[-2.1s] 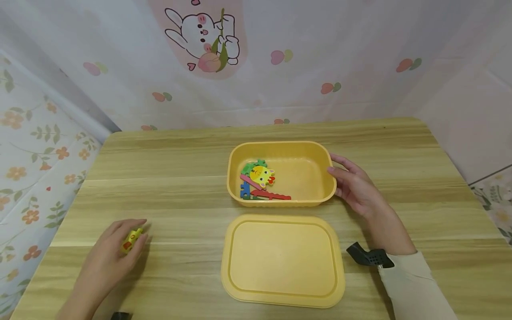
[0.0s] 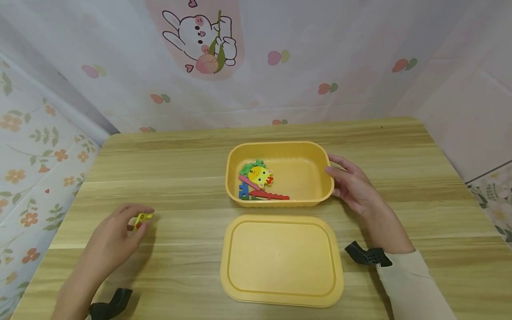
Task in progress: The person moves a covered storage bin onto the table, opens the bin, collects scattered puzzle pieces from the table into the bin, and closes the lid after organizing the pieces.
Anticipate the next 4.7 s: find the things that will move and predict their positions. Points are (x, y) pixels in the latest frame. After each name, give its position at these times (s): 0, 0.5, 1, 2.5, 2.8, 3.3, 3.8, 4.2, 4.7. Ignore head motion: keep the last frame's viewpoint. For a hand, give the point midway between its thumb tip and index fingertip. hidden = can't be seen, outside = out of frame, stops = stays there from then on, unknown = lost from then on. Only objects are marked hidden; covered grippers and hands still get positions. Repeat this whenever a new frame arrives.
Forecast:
yellow puzzle piece: (142, 220) (157, 207) (166, 194) (200, 159) (208, 163) (220, 163) (234, 164) (242, 168) (239, 174)
left hand: (152, 219) (164, 207) (173, 196) (206, 160) (212, 159) (223, 159) (236, 159) (250, 167) (251, 170)

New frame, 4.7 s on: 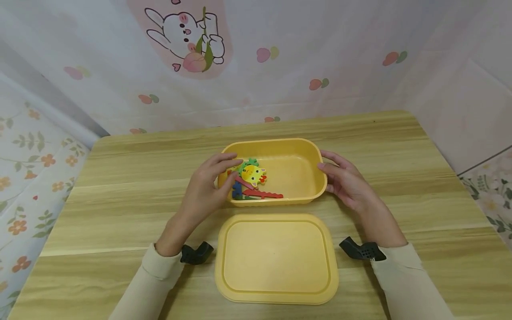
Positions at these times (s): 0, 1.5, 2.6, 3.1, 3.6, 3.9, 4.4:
yellow puzzle piece: (231, 174) (235, 188) stops
yellow plastic bin lid: (277, 258) (277, 258) (275, 255) (275, 252) (276, 247) stops
left hand: (243, 170) (220, 240) (221, 249) (222, 246) (223, 243) stops
right hand: (320, 158) (330, 182) (326, 240) (329, 234) (334, 230) (336, 228) (328, 229)

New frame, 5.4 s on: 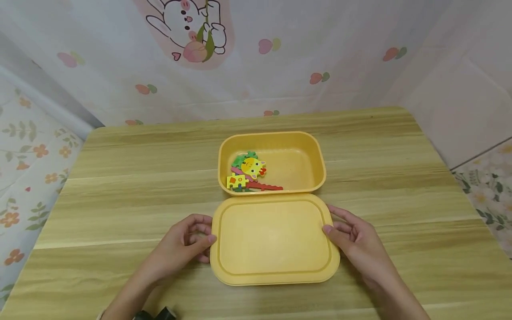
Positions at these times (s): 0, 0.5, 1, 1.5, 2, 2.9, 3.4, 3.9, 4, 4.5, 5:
yellow plastic bin lid: (274, 239) (272, 241) (272, 225) (273, 195) (275, 176) (273, 168) (272, 165) stops
left hand: (218, 232) (212, 236) (212, 217) (216, 189) (224, 173) (224, 163) (224, 162) (224, 161) stops
right hand: (327, 218) (325, 218) (327, 205) (325, 178) (325, 163) (319, 156) (318, 154) (318, 153) (319, 153) stops

